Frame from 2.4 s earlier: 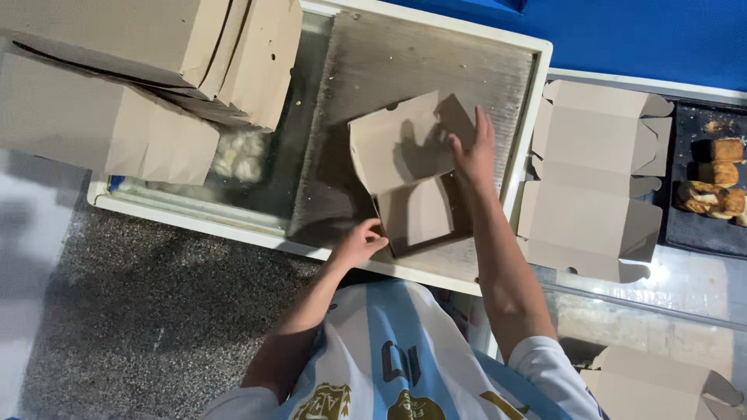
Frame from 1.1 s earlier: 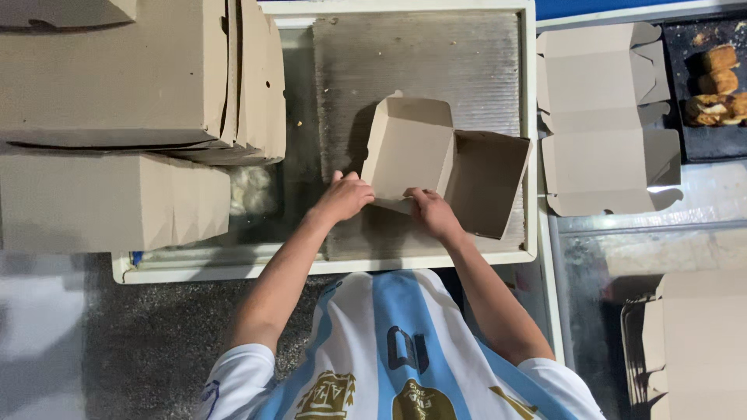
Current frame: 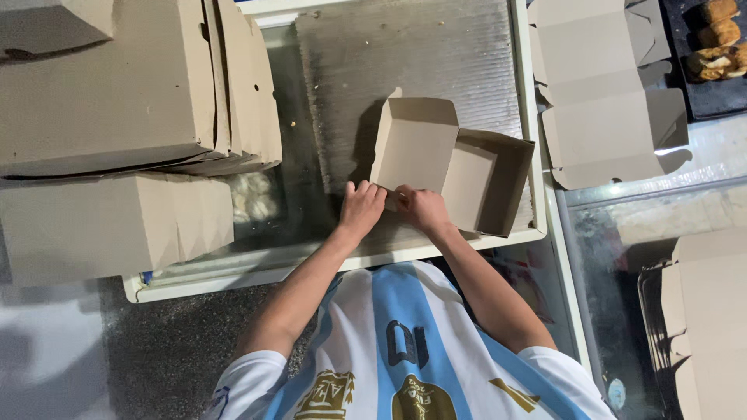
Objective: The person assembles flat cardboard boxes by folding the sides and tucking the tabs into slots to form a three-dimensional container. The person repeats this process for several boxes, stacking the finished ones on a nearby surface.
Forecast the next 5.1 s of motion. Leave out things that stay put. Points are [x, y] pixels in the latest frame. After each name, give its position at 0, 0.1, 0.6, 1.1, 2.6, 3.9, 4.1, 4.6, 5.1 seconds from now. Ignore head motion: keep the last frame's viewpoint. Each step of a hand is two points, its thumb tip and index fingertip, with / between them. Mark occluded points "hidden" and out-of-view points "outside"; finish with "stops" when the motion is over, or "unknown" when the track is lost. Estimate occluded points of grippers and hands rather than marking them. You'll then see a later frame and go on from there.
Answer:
left hand: [381, 198]/[378, 199] [380, 198]/[379, 199] [381, 200]/[381, 199] [382, 200]/[381, 200] [370, 203]/[373, 200] [447, 235]/[451, 226] [440, 232]/[446, 225] [453, 226]/[451, 225] [454, 225]/[453, 226]
right hand: [398, 204]/[399, 194] [396, 203]/[400, 196] [392, 203]/[401, 203] [396, 199]/[406, 205] [406, 204]/[407, 200] [457, 236]/[455, 229] [470, 232]/[464, 226] [473, 224]/[470, 219] [474, 223]/[469, 218]

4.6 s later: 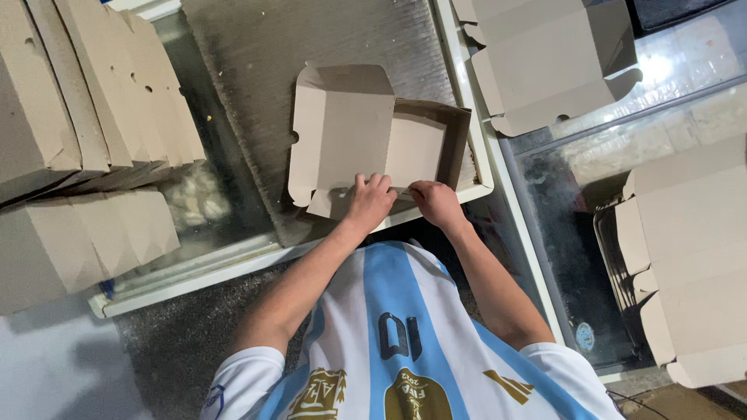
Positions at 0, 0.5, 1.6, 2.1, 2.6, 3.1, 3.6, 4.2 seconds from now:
brown cardboard box: [383, 142] [381, 143] [374, 146] [379, 149] [374, 151] [368, 154] [358, 162] [346, 166]
left hand: [390, 199]/[388, 198] [392, 198]/[391, 199] [394, 122]/[398, 109] [394, 122]/[400, 111] [388, 109]/[391, 106] [362, 118]/[372, 87] [349, 126]/[356, 85] [408, 122]/[413, 123]
right hand: [412, 193]/[410, 188] [412, 192]/[407, 187] [425, 122]/[424, 102] [417, 116]/[416, 112] [423, 119]/[422, 119] [434, 104]/[427, 81] [448, 126]/[446, 100] [431, 105]/[430, 107]

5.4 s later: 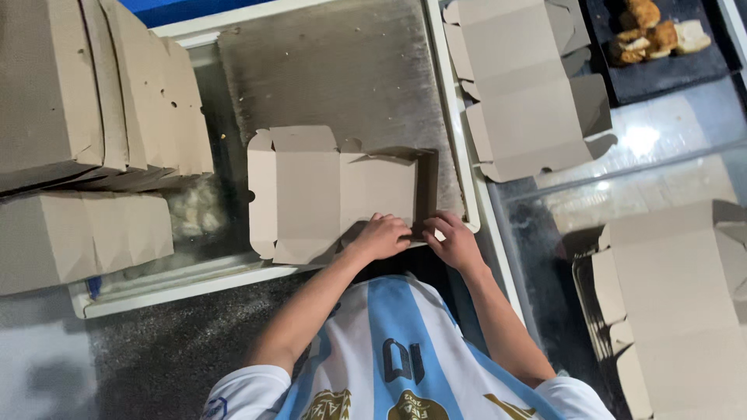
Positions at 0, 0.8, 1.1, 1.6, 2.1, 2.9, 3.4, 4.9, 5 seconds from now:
brown cardboard box: [342, 195] [343, 195] [340, 195] [340, 196] [344, 199] [457, 123] [518, 102] [513, 78] [513, 78]
left hand: [411, 243]/[410, 236] [403, 234]/[409, 230] [408, 233]/[406, 233] [408, 231]/[401, 233] [417, 262]/[409, 251] [418, 163]/[375, 141] [482, 120]/[477, 85] [514, 158]/[514, 133] [512, 178]/[506, 168]
right hand: [424, 231]/[425, 222] [427, 243]/[426, 241] [421, 247]/[422, 245] [431, 251]/[436, 246] [439, 214]/[454, 189] [519, 179]/[522, 169] [542, 179]/[549, 172] [510, 177]/[516, 164] [492, 191]/[498, 190]

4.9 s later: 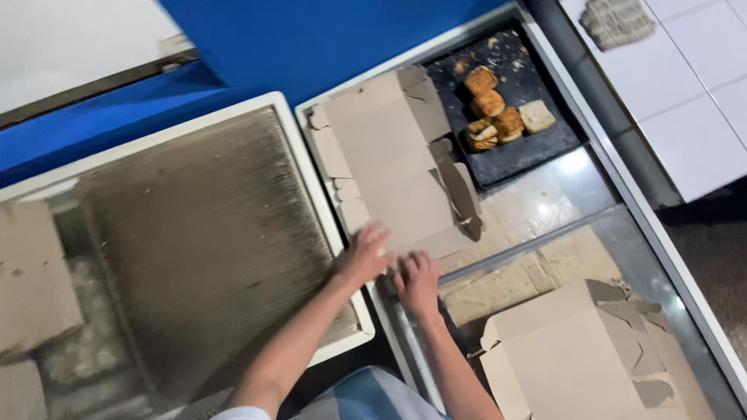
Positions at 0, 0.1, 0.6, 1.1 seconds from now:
left hand: [393, 255]/[390, 230] [390, 280]/[385, 269] outside outside
right hand: [395, 274]/[400, 259] [376, 294]/[384, 290] [281, 411]/[301, 407] outside

